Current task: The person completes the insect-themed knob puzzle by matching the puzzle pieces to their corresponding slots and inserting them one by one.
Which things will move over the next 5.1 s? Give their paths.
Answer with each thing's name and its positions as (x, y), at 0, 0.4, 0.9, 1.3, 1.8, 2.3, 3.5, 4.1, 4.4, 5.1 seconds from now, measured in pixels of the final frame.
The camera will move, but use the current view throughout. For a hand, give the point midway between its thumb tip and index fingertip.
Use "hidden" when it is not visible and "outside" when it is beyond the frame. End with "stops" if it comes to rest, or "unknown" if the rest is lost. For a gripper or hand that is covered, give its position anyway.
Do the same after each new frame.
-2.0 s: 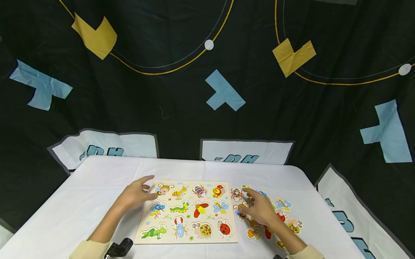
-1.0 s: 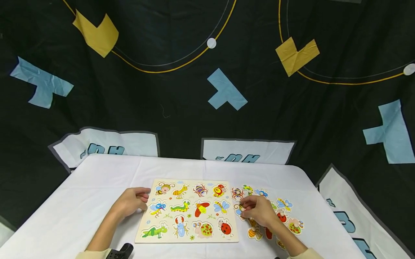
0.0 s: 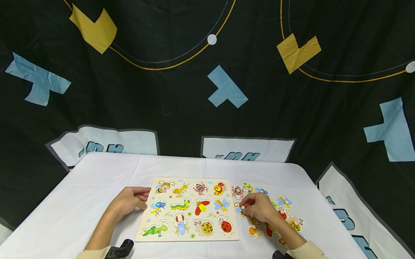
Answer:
bee puzzle piece: (244, 210) (244, 209) (243, 209) (242, 208) (234, 203) (224, 200) (194, 189) (177, 186) (173, 185) (164, 187)
right hand: (236, 208) (236, 207) (236, 207) (236, 206) (229, 201) (217, 197) (188, 187) (173, 183) (169, 183) (161, 184)

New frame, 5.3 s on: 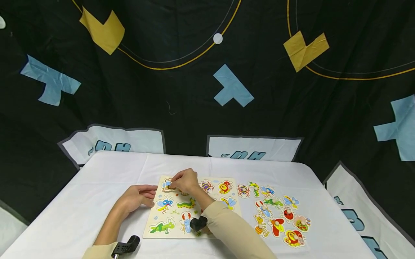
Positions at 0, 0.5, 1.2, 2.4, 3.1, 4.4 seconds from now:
right hand: (167, 183) (164, 184) (163, 184) (180, 180) (201, 176) (236, 193)

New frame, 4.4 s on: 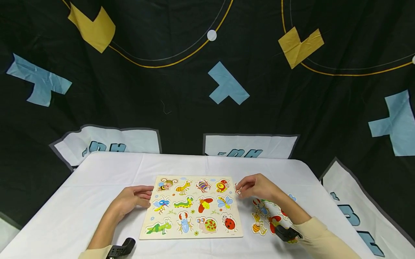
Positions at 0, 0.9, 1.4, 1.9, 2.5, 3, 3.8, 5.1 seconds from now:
orange ant puzzle piece: (258, 224) (258, 224) (259, 225) (259, 226) (259, 225) (255, 223) (243, 213) (217, 194)
right hand: (233, 192) (249, 215) (251, 222) (251, 223) (251, 223) (248, 220) (235, 209) (211, 191)

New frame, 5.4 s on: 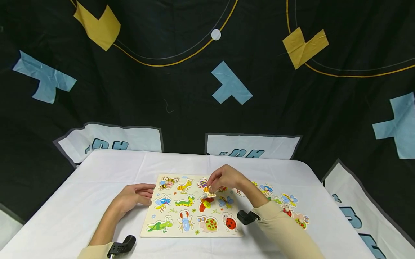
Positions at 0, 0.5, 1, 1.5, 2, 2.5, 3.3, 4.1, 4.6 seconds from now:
orange ant puzzle piece: (210, 190) (198, 186) (192, 183) (186, 184) (185, 186) stops
right hand: (205, 187) (193, 183) (187, 180) (181, 181) stops

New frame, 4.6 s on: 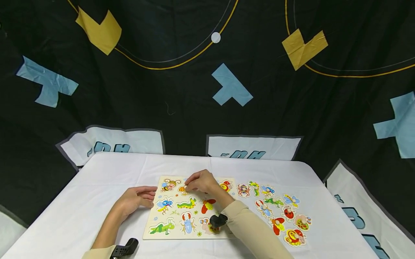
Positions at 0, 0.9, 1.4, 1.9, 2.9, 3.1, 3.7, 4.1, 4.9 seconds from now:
right hand: (182, 185) (196, 181) (208, 178) (221, 178) (236, 183) (237, 185) (237, 188) stops

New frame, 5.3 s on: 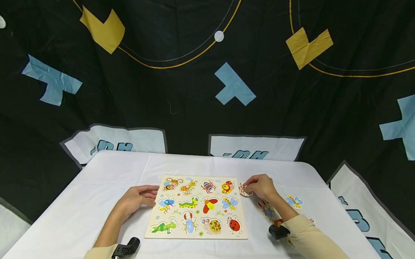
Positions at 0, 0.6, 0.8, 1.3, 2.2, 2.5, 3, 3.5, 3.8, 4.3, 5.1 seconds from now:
spider puzzle piece: (245, 189) (240, 188) (237, 187) (230, 187) (218, 185) (213, 185) (209, 186) stops
right hand: (240, 187) (235, 185) (232, 184) (225, 183) (212, 182) (208, 182) (203, 183) stops

